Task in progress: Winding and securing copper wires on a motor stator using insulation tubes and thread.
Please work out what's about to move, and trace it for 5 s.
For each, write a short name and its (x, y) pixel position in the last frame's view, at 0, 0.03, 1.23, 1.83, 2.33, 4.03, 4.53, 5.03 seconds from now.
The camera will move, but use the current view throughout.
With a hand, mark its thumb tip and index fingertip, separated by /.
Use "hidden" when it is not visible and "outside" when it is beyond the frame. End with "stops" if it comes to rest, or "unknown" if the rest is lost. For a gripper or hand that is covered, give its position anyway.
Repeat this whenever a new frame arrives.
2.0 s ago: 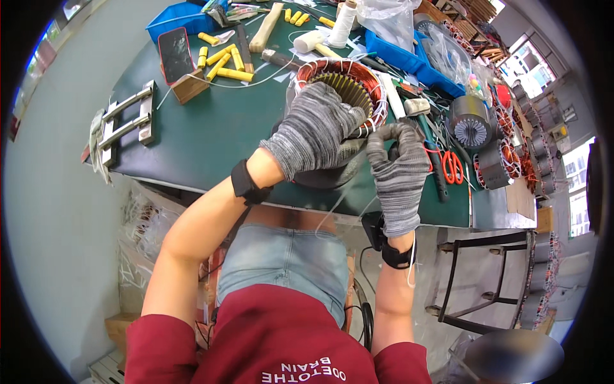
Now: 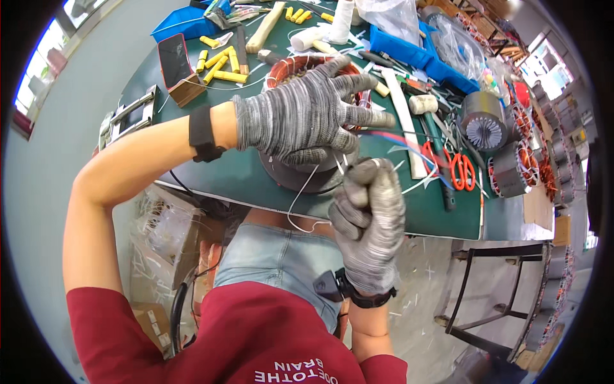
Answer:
motor stator with copper windings: (312, 110) (314, 110) (323, 108) (327, 105) (324, 101) (323, 107) stops
white binding thread: (302, 192) (302, 190) (334, 223) (340, 241) (343, 230) (371, 166) (343, 203) (348, 193)
left hand: (319, 160)/(345, 146) (319, 158)/(345, 144) (327, 139)/(333, 120) (329, 149)/(332, 124) (323, 149)/(327, 119) (329, 145)/(326, 120) (340, 150)/(338, 121) (346, 150)/(338, 122)
right hand: (394, 172)/(362, 173) (385, 176)/(356, 178) (392, 312)/(393, 309) (357, 162)/(335, 150) (317, 176)/(314, 150) (412, 216)/(415, 194) (410, 231)/(420, 218) (387, 141)/(377, 147)

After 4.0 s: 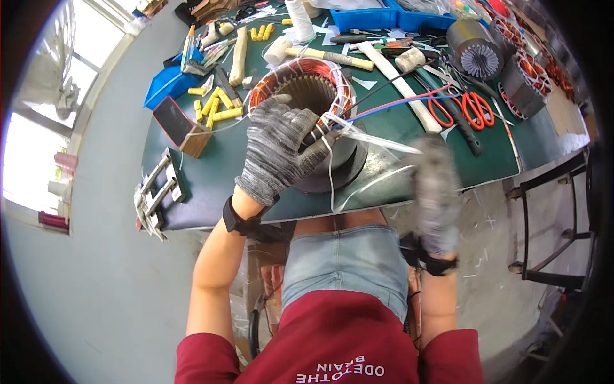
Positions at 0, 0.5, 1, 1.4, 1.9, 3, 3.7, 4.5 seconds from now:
motor stator with copper windings: (305, 110) (313, 108) (318, 107) (316, 109) (303, 113) (310, 109) (301, 111) (306, 107)
white binding thread: (374, 144) (369, 188) (360, 179) (369, 190) (345, 206) (339, 193) (354, 177) hidden
left hand: (327, 141)/(313, 121) (338, 142)/(324, 117) (344, 139)/(326, 117) (347, 134)/(335, 105) (331, 127)/(327, 110) (332, 143)/(326, 114) (327, 140)/(319, 120) (325, 145)/(318, 125)
right hand: (433, 177)/(428, 153) (440, 191)/(446, 174) (370, 116)/(364, 126) (316, 81)/(308, 76) (293, 52)/(284, 62) (359, 160)/(348, 153) (403, 190)/(410, 163) (287, 141)/(282, 112)

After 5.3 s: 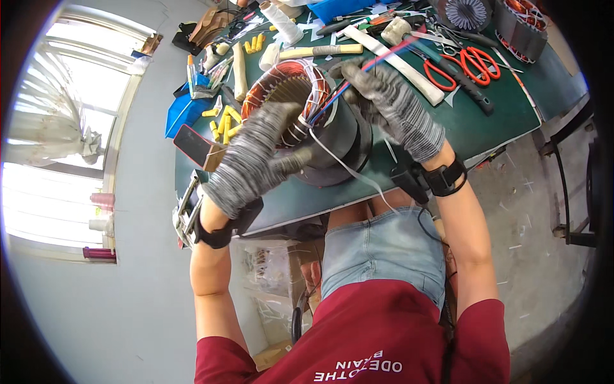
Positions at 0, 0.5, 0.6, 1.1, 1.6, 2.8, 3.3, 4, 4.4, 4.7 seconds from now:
motor stator with copper windings: (302, 115) (303, 120) (303, 120) (303, 120) (303, 120) (288, 113) (288, 109) (290, 123) stops
red, blue and black lead wires: (360, 72) (302, 46) (303, 38) (186, 35) (210, 35) (365, 46) (360, 54) (321, 49) (284, 69) (207, 37)
left hand: (305, 146)/(300, 105) (313, 83)/(317, 89) (314, 83)/(319, 84) (208, 15)/(223, 31) (230, 27)/(239, 14) (308, 144)/(292, 126) (308, 145)/(291, 126) (331, 103)/(323, 76) (287, 65)/(298, 63) (205, 20)/(224, 26)
right hand: (349, 85)/(339, 83) (321, 114)/(314, 94) (316, 114)/(308, 92) (245, 43)/(233, 35) (266, 40)/(257, 22) (321, 111)/(314, 102) (317, 119)/(312, 94) (336, 82)/(325, 68) (313, 107)/(307, 93) (277, 67)/(250, 52)

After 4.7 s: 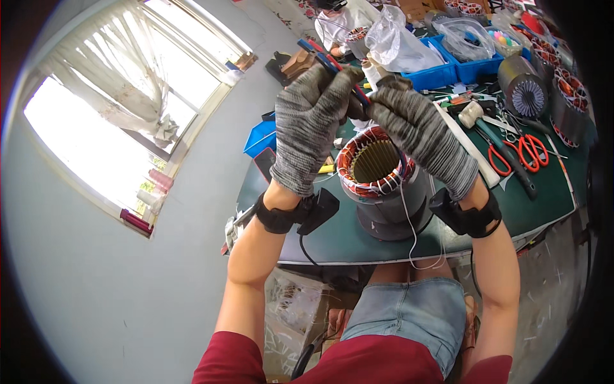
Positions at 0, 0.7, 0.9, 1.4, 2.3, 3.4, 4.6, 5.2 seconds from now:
motor stator with copper windings: (380, 178) (380, 178) (393, 171) (390, 173) (388, 174) (384, 185) (385, 172) (380, 175)
white binding thread: (414, 238) (414, 238) (414, 238) (414, 238) (414, 238) (414, 238) (391, 195) (416, 236)
red, blue and black lead wires: (363, 98) (426, 122) (428, 136) (413, 142) (403, 143) (358, 109) (417, 146) (410, 143)
left hand: (351, 78)/(357, 86) (373, 175)/(375, 149) (375, 202)/(375, 175) (366, 206)/(369, 181) (363, 209)/(365, 179) (358, 93)/(362, 99) (374, 202)/(376, 173) (369, 196)/(371, 172)
right hand: (385, 131)/(369, 113) (410, 159)/(404, 145) (410, 166)/(403, 153) (406, 178)/(395, 156) (422, 174)/(406, 153) (384, 152)/(371, 134) (394, 208)/(406, 199) (405, 171)/(406, 160)

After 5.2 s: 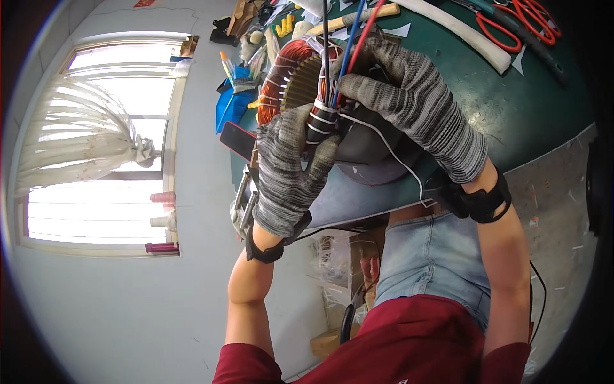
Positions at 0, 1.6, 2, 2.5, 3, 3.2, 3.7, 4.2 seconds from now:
red, blue and black lead wires: (348, 46) (284, 53) (223, 63) (199, 49) (327, 12) (358, 30) (372, 38) (371, 40)
left hand: (326, 140)/(311, 110) (321, 85)/(326, 76) (201, 61)/(219, 55) (133, 61)/(160, 50) (273, 116)/(264, 78) (317, 154)/(313, 124) (329, 155)/(317, 126) (335, 153)/(322, 127)
right hand: (354, 90)/(350, 72) (347, 77)/(325, 54) (331, 92)/(308, 82) (263, 61)/(213, 54) (351, 52)/(316, 36) (353, 82)/(338, 62) (351, 100)/(344, 81) (345, 97)/(334, 79)

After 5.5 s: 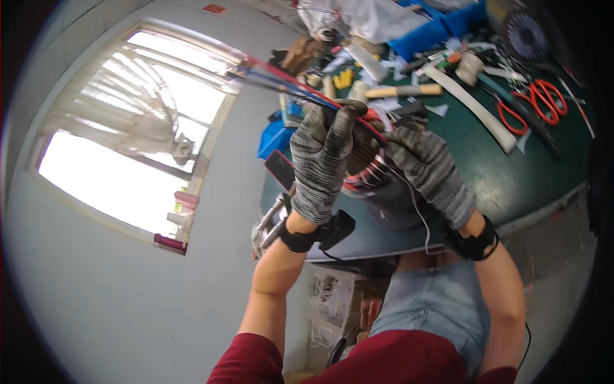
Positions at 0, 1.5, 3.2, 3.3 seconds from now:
motor stator with copper windings: (379, 168) (377, 164) (386, 180) (386, 180)
red, blue and black lead wires: (326, 103) (399, 116) (340, 85) (324, 87)
left hand: (351, 111)/(360, 108) (358, 195)/(357, 174) (373, 130)/(379, 124) (366, 126)/(371, 119)
right hand: (396, 152)/(388, 138) (405, 154)/(395, 134) (384, 148)/(377, 128) (381, 146)/(373, 126)

